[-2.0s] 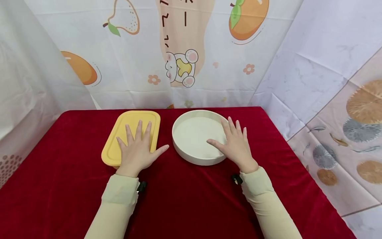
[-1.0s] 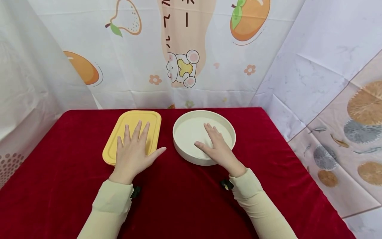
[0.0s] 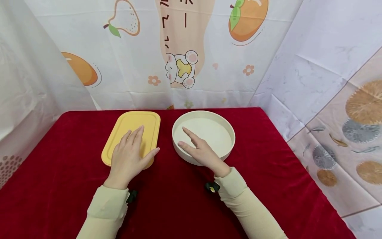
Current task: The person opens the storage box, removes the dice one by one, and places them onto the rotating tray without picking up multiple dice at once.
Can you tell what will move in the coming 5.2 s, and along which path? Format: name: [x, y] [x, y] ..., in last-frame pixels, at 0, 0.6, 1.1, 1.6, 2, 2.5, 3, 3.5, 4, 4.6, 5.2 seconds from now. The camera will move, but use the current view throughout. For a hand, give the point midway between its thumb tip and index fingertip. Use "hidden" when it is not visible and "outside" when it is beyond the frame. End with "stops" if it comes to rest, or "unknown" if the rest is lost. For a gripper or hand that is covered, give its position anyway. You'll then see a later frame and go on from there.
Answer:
yellow storage box lid: [131, 138] [131, 138] [131, 138] [131, 138] [131, 138] [132, 137] [132, 137] [131, 137] [131, 133] [123, 120] [98, 129]
left hand: [148, 139] [149, 142] [148, 145] [148, 152] [148, 155] [146, 159] [146, 159] [146, 157] [143, 152] [115, 133] [69, 131]
right hand: [178, 135] [169, 141] [162, 145] [156, 151] [154, 151] [154, 151] [153, 155] [151, 156] [147, 159] stops

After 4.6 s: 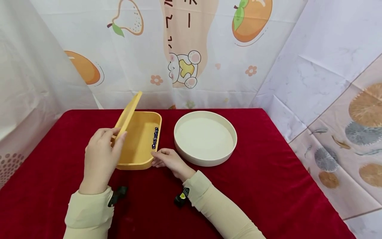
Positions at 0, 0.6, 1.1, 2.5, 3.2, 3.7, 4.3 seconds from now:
yellow storage box lid: [126, 119] [101, 129] [93, 133] [91, 143] stops
left hand: [119, 132] [72, 130] [53, 143] [55, 164] [63, 170] [63, 169] [57, 155]

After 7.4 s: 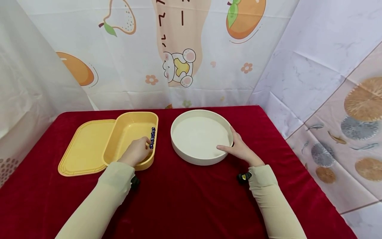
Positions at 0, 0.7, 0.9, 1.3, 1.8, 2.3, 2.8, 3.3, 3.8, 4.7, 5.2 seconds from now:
small blue die: [151, 147] [151, 147] [151, 146] [150, 146] [150, 145] [151, 143] [149, 138] [154, 123] [170, 119] [200, 134] [205, 139]
left hand: [149, 148] [149, 149] [148, 148] [148, 146] [149, 148] [149, 148] [147, 140] [153, 124] [169, 121] [200, 136] [204, 141]

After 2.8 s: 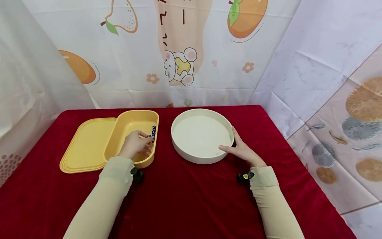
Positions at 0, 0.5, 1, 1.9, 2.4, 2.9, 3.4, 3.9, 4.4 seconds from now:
small blue die: [149, 137] [155, 121] [171, 118] [201, 133] [205, 138] [205, 143] stops
left hand: [148, 138] [153, 123] [170, 119] [200, 135] [204, 140] [204, 146] [203, 147] [204, 145] [198, 132]

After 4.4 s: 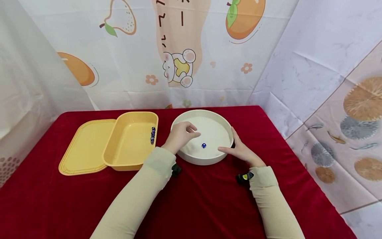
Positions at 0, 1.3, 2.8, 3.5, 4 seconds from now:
left hand: [197, 133] [156, 117] [151, 141] stops

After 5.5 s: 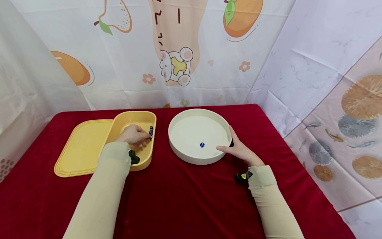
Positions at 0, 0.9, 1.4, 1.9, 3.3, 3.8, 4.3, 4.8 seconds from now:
small blue die: [149, 139] [147, 122] [160, 108] [178, 109] [194, 134] [194, 138] stops
left hand: [146, 138] [147, 120] [159, 109] [178, 110] [195, 137] stops

